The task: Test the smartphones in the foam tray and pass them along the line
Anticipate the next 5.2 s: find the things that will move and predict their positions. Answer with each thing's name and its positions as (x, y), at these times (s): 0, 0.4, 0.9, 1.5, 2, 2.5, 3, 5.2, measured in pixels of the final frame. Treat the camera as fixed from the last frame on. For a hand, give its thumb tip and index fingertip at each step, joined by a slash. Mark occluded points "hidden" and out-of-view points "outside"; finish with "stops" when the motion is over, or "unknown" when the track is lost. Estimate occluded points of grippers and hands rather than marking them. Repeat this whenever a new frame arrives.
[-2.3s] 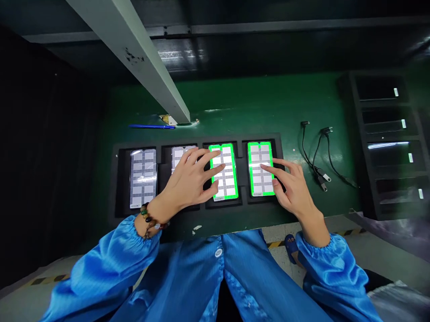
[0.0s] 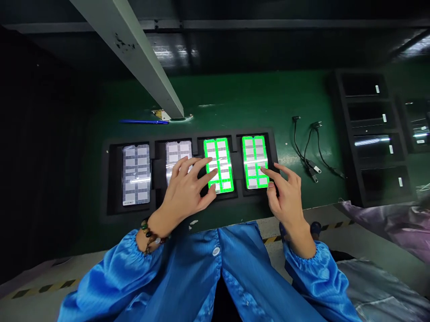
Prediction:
black foam tray with four lit smartphones: (193, 171) (193, 171) (193, 171) (193, 171) (193, 171) (193, 171) (193, 171) (209, 175)
left hand: (212, 184)/(218, 174) (209, 182)/(216, 172) (220, 179)/(226, 165) (211, 184)/(218, 176) (214, 174)/(219, 159) (209, 171)/(213, 160) (204, 162)/(209, 152) (133, 156)/(138, 143)
right hand: (270, 183)/(258, 166) (276, 181)/(264, 166) (262, 175)/(250, 161) (261, 180)/(247, 168) (259, 171)/(248, 156) (272, 166)/(261, 155) (256, 160)/(245, 147) (285, 148)/(279, 137)

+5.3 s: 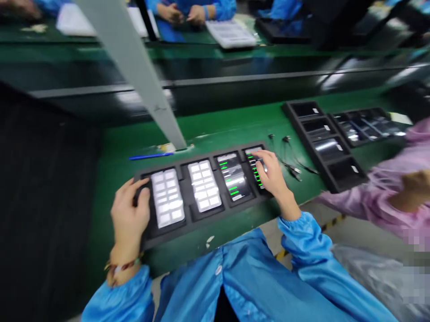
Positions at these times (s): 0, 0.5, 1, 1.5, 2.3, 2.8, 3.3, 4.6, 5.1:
left hand: (145, 191)/(146, 182) (152, 192)/(154, 178) (153, 224)/(159, 211) (153, 236)/(161, 225) (172, 235)/(180, 221) (156, 240)/(165, 228) (177, 236)/(185, 223) (167, 183)/(173, 172) (150, 188)/(155, 177)
right hand: (257, 162)/(249, 154) (199, 177)/(187, 172) (211, 207)/(194, 203) (209, 208)/(193, 204) (228, 212)/(211, 209) (213, 220)/(195, 218) (228, 219)/(213, 209) (210, 174)/(201, 165) (207, 174)/(198, 166)

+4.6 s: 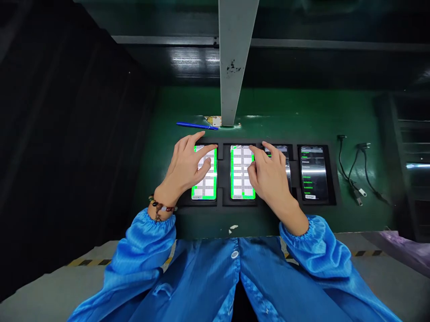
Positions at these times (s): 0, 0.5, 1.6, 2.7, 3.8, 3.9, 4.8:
left hand: (208, 158)/(215, 147) (192, 157)/(198, 147) (196, 199)/(207, 193) (208, 171)/(213, 157) (209, 178)/(216, 166) (205, 179)/(212, 166) (189, 190)/(195, 179)
right hand: (254, 163)/(247, 149) (252, 161)/(243, 149) (249, 170)/(238, 156) (247, 171)/(234, 158) (263, 181)/(252, 169) (258, 182)/(247, 170) (239, 194)/(226, 182)

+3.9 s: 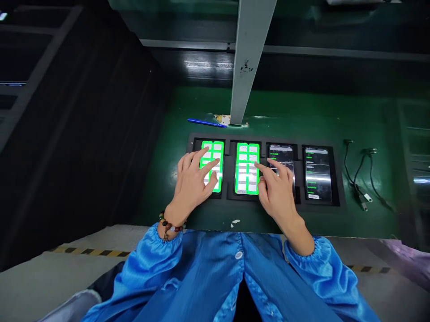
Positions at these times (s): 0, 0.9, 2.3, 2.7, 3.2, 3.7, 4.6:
left hand: (212, 172)/(219, 161) (196, 181)/(201, 172) (188, 185)/(194, 175) (184, 181)/(190, 170) (188, 167)/(192, 160) (228, 183)/(234, 179) (265, 176)/(270, 168)
right hand: (262, 178)/(252, 166) (243, 188)/(231, 176) (255, 197)/(242, 182) (296, 182)/(290, 169) (346, 193)/(339, 178) (299, 191)/(283, 180) (327, 189)/(319, 172)

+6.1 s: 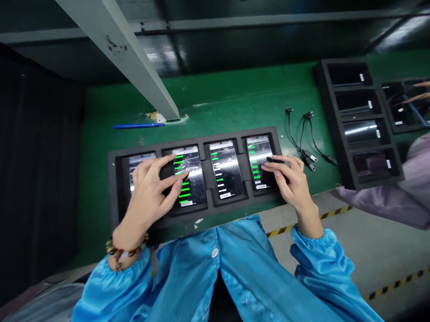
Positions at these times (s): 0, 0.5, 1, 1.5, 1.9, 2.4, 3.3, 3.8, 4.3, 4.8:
left hand: (181, 181)/(187, 177) (181, 192)/(189, 187) (163, 190)/(173, 178) (151, 193)/(162, 182) (130, 192)/(142, 181) (132, 196)/(141, 183) (121, 196)/(133, 183) (122, 197)/(135, 186) (124, 197)/(139, 189) (119, 196)/(135, 179)
right hand: (276, 171)/(263, 168) (273, 171)/(261, 166) (245, 178)/(231, 169) (242, 185)/(227, 176) (240, 184)/(225, 177) (205, 186)/(192, 178) (204, 187)/(189, 182) (203, 180)/(189, 171) (202, 184)/(185, 181) (202, 180)/(185, 172)

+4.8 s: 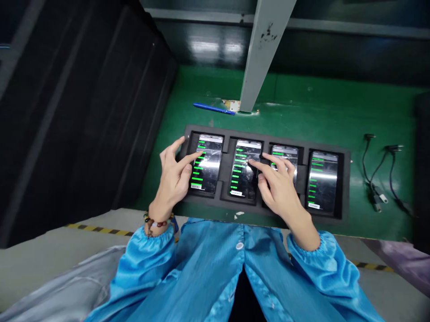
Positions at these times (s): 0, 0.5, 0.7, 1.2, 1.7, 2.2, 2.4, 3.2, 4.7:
left hand: (191, 164)/(202, 154) (185, 165)/(198, 158) (186, 165)/(199, 160) (190, 164)/(201, 158) (190, 164)/(201, 154) (190, 161)/(192, 144) (199, 167)/(192, 143) (194, 160)/(190, 141) (198, 160)/(200, 152)
right hand: (262, 176)/(248, 163) (261, 173)/(250, 159) (262, 177)/(250, 163) (260, 189)/(247, 178) (259, 189)/(247, 177) (260, 186)/(247, 174) (264, 185)/(252, 173) (342, 194)/(331, 178) (287, 182)/(274, 164)

